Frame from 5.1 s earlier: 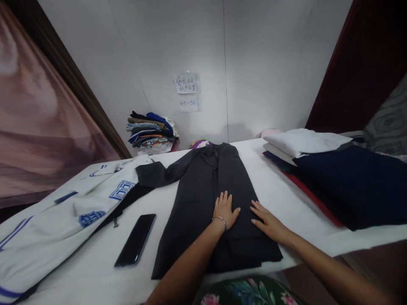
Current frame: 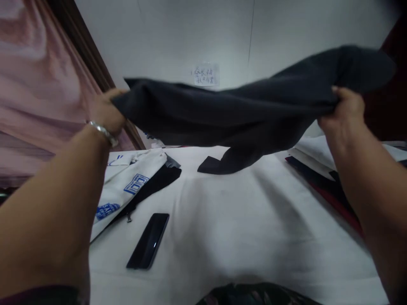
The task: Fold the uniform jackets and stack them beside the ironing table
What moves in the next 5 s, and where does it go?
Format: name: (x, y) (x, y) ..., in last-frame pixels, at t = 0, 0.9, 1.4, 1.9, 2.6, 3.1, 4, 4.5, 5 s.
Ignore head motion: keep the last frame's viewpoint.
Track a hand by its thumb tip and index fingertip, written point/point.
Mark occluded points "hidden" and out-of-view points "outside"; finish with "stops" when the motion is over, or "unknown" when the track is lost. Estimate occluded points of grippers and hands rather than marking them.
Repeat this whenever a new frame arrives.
dark gray suit jacket: (238, 114) (253, 206) (255, 209) (254, 212) (252, 217) (252, 217) (252, 217) (252, 217) (248, 208)
left hand: (135, 97)/(136, 99) (168, 225)/(174, 221) (166, 229)/(171, 226) unknown
right hand: (327, 104)/(324, 98) (317, 229)/(321, 223) (349, 235)/(356, 225) (313, 235)/(310, 212) (295, 213)/(292, 201) (251, 205)/(249, 194) (251, 216)/(247, 202) (261, 219)/(256, 204) (357, 228)/(347, 216)

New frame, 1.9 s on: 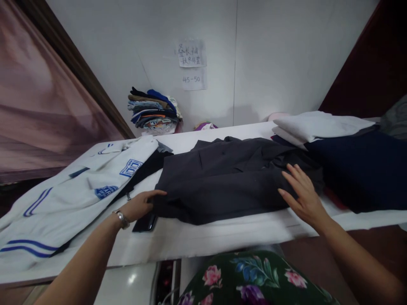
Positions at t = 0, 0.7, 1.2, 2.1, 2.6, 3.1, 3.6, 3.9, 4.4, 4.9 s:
dark gray suit jacket: (236, 179) (232, 180) (232, 180) (232, 180) (232, 180) (231, 176) (228, 179) (227, 179) stops
right hand: (281, 191)/(280, 174) (273, 181)/(272, 172) (237, 178)/(236, 170) (236, 186)/(234, 176) (244, 188)/(241, 177) (319, 185)/(313, 178) (313, 179)/(314, 177) (313, 175)/(312, 181) (284, 184)/(286, 171) (274, 179)/(273, 173)

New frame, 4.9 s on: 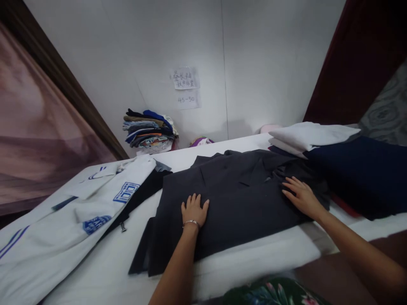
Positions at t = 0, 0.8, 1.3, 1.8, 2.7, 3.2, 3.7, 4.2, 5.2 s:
dark gray suit jacket: (234, 202) (241, 199) (238, 198) (234, 199) (246, 206) (249, 206) (249, 208) (243, 209) (237, 208)
left hand: (207, 201)/(200, 195) (207, 203)/(200, 197) (207, 202)/(201, 196) (207, 201)/(200, 196) (241, 201)/(244, 202) (195, 180)/(198, 169) (183, 193)/(186, 190) (183, 217)/(188, 208) (189, 215)/(192, 204)
right hand: (283, 191)/(280, 184) (220, 163)/(219, 161) (232, 123)/(233, 124) (257, 175)/(257, 170) (260, 166)/(257, 168) (267, 179)/(264, 183) (288, 183)/(286, 183) unknown

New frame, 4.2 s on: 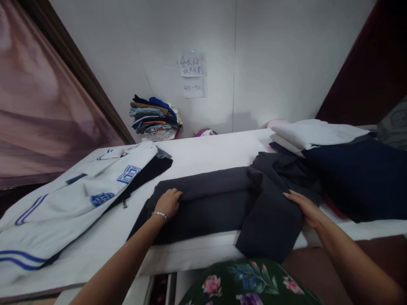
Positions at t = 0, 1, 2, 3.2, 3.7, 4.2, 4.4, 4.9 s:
dark gray suit jacket: (234, 200) (229, 198) (230, 201) (232, 199) (229, 196) (226, 194) (226, 194) (230, 198)
left hand: (176, 200)/(182, 194) (182, 199)/(186, 190) (213, 201)/(217, 199) (182, 177)/(180, 179) (180, 176)/(178, 177) (211, 184)/(207, 174) (213, 189)/(209, 180) (210, 189)/(207, 180)

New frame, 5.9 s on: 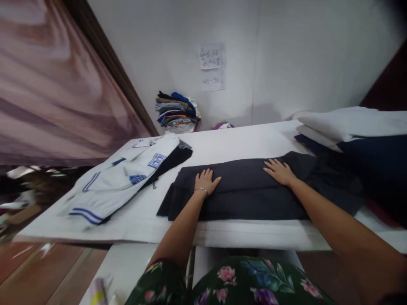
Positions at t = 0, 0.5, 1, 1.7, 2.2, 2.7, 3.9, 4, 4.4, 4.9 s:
left hand: (220, 177)/(213, 171) (210, 183)/(202, 177) (187, 178)/(189, 179) (199, 179)/(197, 175) (197, 179)/(196, 176) (221, 176)/(215, 170) (218, 175)/(216, 169) (218, 175)/(216, 169) (219, 175)/(215, 168) (207, 177)/(201, 173)
right hand: (265, 169)/(264, 163) (272, 169)/(268, 166) (272, 168)/(269, 167) (271, 170)/(269, 167) (269, 178)/(267, 169) (277, 176)/(276, 167) (298, 165)/(299, 154) (292, 164)/(294, 156) (291, 169)/(292, 161) (292, 168)/(292, 162)

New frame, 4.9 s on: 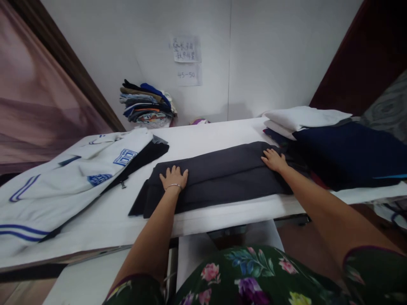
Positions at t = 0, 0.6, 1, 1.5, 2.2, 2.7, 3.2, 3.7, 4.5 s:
left hand: (186, 170)/(179, 167) (178, 171)/(170, 169) (165, 171)/(153, 172) (186, 170)/(178, 165) (182, 171)/(180, 166) (182, 170)/(180, 165) (183, 169)/(180, 165) (181, 169)/(177, 167) (177, 181)/(175, 177)
right hand: (261, 156)/(262, 152) (244, 166)/(242, 159) (244, 166)/(242, 159) (242, 164)/(240, 158) (259, 150)/(262, 149) (271, 161)/(273, 155) (276, 173)/(280, 164) (250, 169)/(250, 158) (239, 175)/(237, 164)

